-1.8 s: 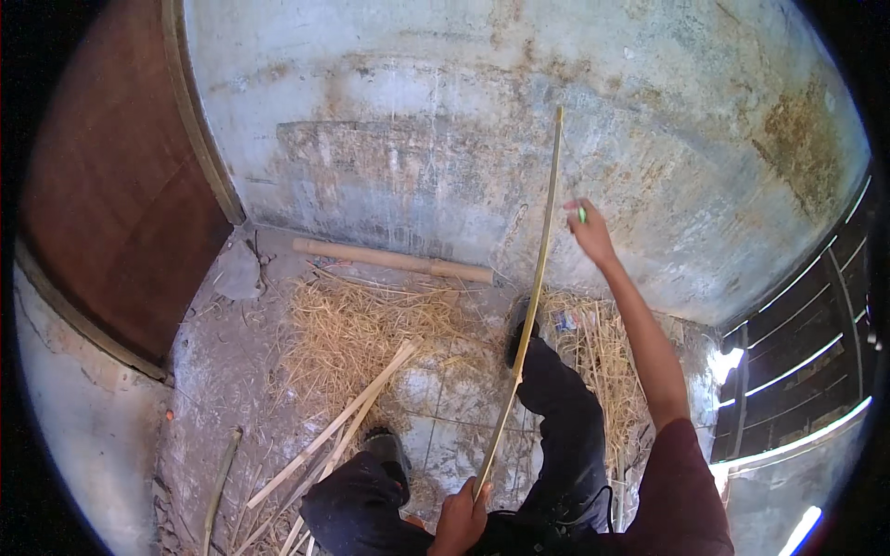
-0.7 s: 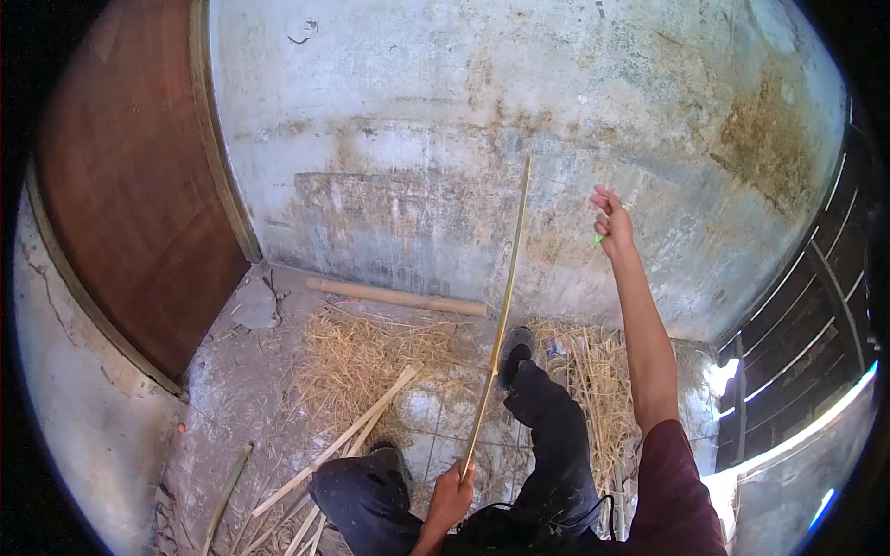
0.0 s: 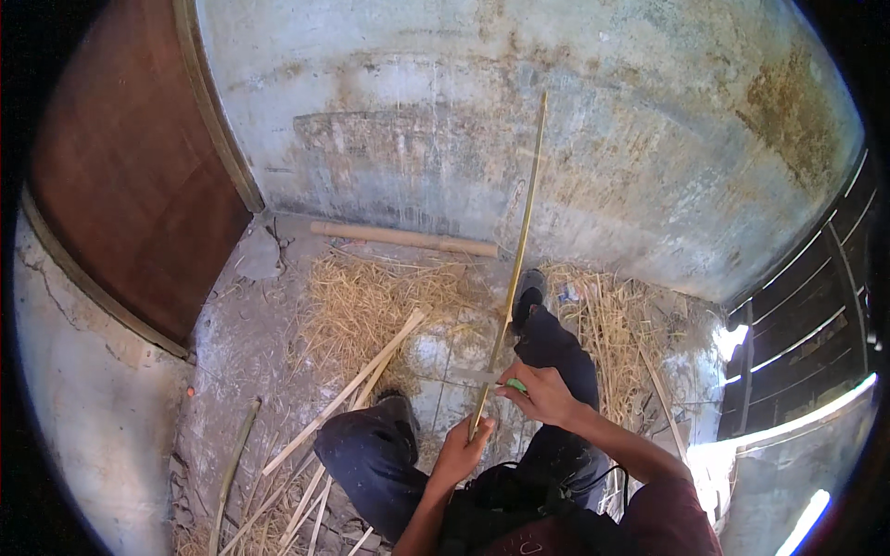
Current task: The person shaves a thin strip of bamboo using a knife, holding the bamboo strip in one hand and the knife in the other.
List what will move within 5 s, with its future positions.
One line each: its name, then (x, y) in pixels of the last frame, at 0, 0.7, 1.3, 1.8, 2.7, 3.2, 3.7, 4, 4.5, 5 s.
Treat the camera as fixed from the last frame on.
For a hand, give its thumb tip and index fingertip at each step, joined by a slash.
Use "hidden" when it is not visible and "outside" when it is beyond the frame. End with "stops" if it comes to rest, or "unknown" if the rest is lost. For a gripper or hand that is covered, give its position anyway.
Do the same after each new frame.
green-handled knife: (501, 382) (494, 382) (489, 390) (499, 366) (498, 352) (489, 381) (494, 380) (489, 384) (487, 383) (510, 386)
left hand: (490, 422)/(486, 433) (476, 416)/(479, 445) (472, 415)/(473, 445) (469, 416)/(472, 445) (473, 417)/(474, 443) (476, 416)/(478, 431) (466, 414)/(481, 438) stops
right hand: (501, 390)/(510, 378) (498, 394)/(509, 390) (496, 393)/(507, 390) (502, 378)/(505, 375) (505, 357)/(514, 353) (496, 388)/(504, 381) (498, 393)/(505, 386) (494, 397)/(501, 391) (493, 389)/(502, 385) (515, 398)/(528, 396)

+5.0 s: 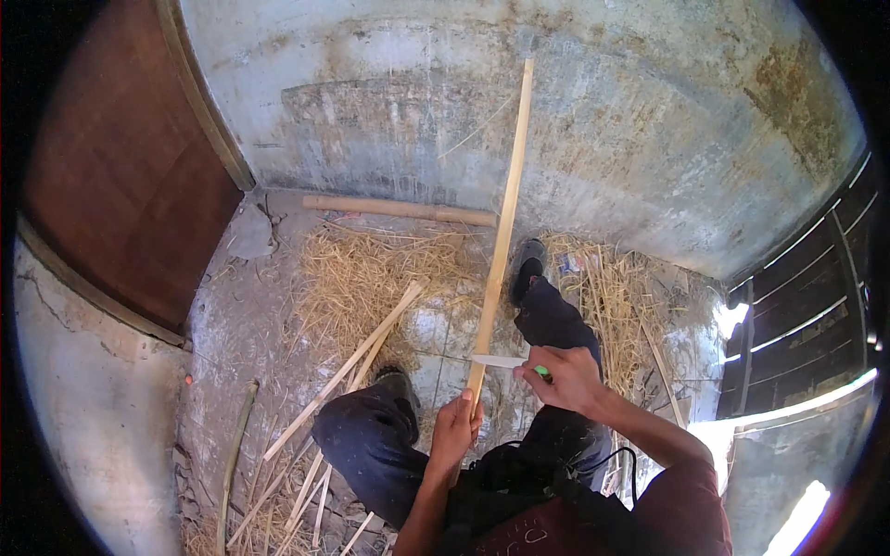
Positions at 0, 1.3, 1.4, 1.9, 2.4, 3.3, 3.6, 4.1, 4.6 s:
green-handled knife: (515, 364) (484, 383) (484, 386) (475, 385) (471, 383) (475, 383) (483, 370) (506, 355) (504, 338)
right hand: (519, 377)/(533, 375) (492, 392)/(500, 384) (491, 395)/(499, 387) (484, 395)/(489, 387) (487, 393)/(485, 386) (490, 392)/(489, 384) (500, 374)/(501, 367) (518, 369)/(521, 357) (520, 349)/(519, 345)

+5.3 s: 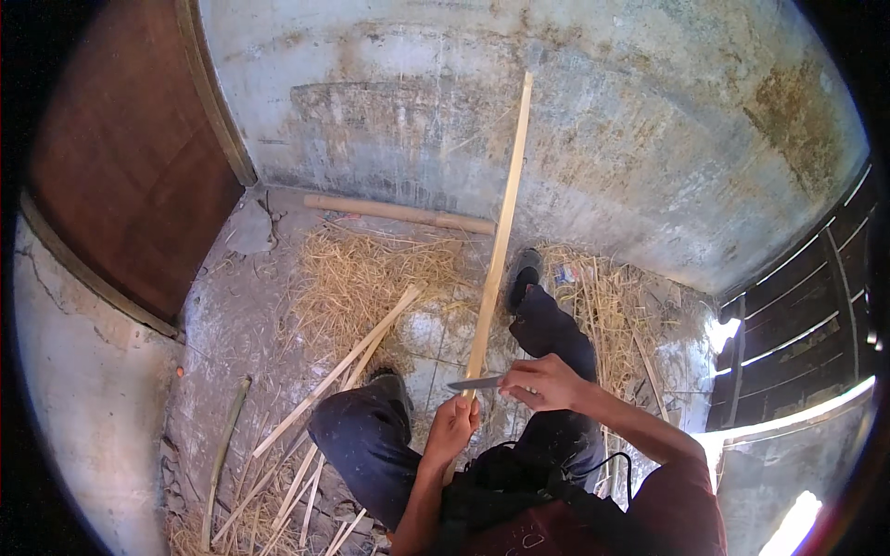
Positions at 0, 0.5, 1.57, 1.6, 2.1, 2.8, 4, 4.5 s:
long thin bamboo strip: (496, 267) (498, 260) (505, 255) (507, 255) (534, 230) (505, 195) (643, 250) (637, 274)
green-handled knife: (491, 384) (504, 329) (524, 297) (524, 297) (565, 246) (609, 245) (667, 260) (689, 270)
left hand: (463, 395)/(476, 412) (464, 392)/(475, 413) (473, 392)/(472, 417) (474, 392)/(472, 416) (482, 378)/(477, 407) (460, 352)/(460, 388) (546, 354)/(533, 308) (556, 460)/(556, 430)
right hand: (512, 388)/(508, 384) (519, 341)/(518, 336) (525, 308)/(534, 293) (523, 306)/(534, 292) (557, 269)/(549, 256) (604, 252)/(596, 237) (638, 269)/(640, 258) (658, 264)/(656, 255)

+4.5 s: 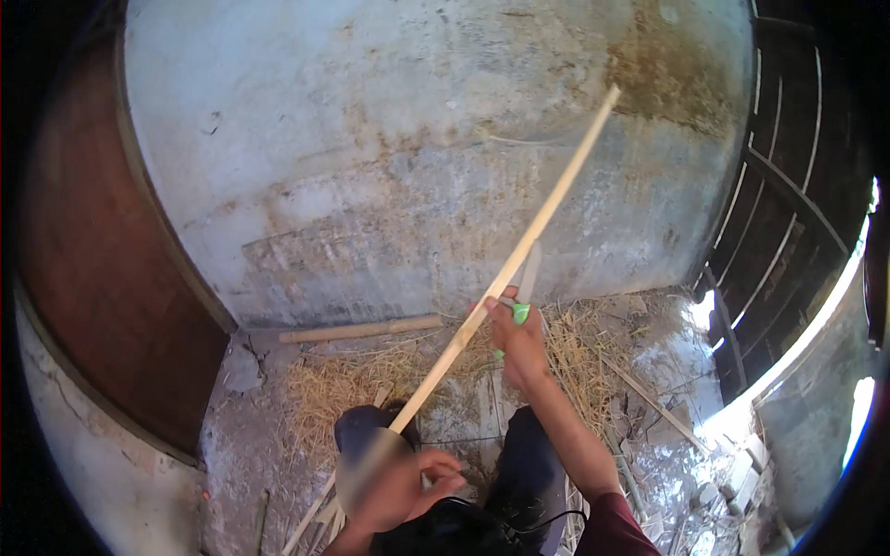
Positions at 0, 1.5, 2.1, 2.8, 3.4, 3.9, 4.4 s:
long thin bamboo strip: (473, 320) (307, 377) (335, 363) (397, 348) (444, 357) (446, 375) (451, 347)
green-handled knife: (524, 295) (507, 288) (561, 288) (494, 281) (540, 274) (554, 314) (529, 289)
left hand: (451, 481)/(448, 457) (212, 412)/(218, 400) (218, 413)/(222, 399) (281, 403)/(290, 391) (401, 406)/(383, 369) (433, 403)/(433, 405) (463, 352)/(452, 370)
right hand: (486, 304)/(488, 297) (515, 306)/(521, 300) (557, 302)/(562, 301) (494, 281)/(479, 283) (537, 270)/(530, 284) (568, 269)/(554, 277) (525, 283)/(524, 285)

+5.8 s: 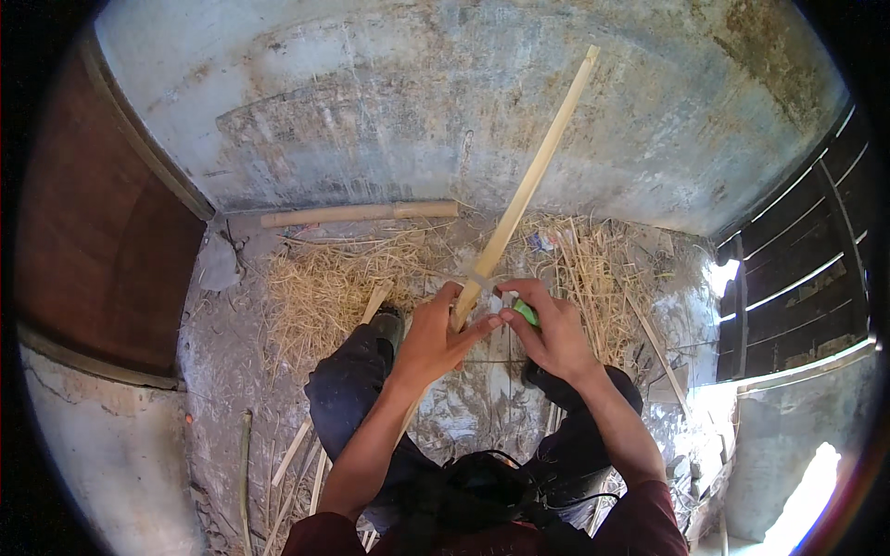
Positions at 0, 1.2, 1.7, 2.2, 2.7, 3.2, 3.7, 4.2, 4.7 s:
long thin bamboo strip: (480, 275) (471, 275) (472, 271) (475, 268) (480, 277) (479, 273) (472, 262) (461, 267) (462, 272)
green-handled knife: (503, 296) (502, 303) (506, 300) (557, 278) (506, 294) (519, 271) (525, 273) (522, 298) (506, 296)
left hand: (496, 320)/(470, 302) (469, 309)/(460, 300) (468, 309)/(457, 302) (464, 309)/(459, 309) (483, 325)/(470, 309) (474, 317)/(477, 315) (452, 299)/(481, 323) (439, 303)/(465, 319) (444, 309)/(457, 333)
right hand: (508, 314)/(512, 283) (510, 315)/(513, 303) (519, 306)/(520, 299) (542, 282)/(552, 265) (511, 305)/(516, 283) (531, 291)/(538, 273) (538, 286)/(537, 273) (520, 301)/(521, 291) (520, 305)/(517, 291)

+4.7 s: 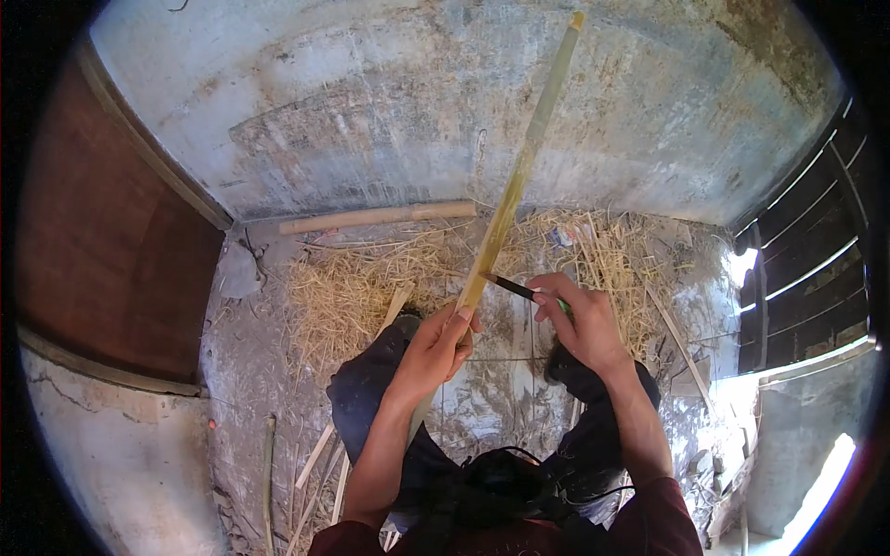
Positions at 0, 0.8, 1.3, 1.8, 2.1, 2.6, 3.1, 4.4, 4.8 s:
green-handled knife: (526, 292) (532, 302) (528, 306) (514, 300) (514, 300) (512, 304) (518, 298) (514, 306) (521, 306)
right hand: (540, 300)/(537, 287) (532, 311)/(528, 294) (532, 316)/(526, 301) stops

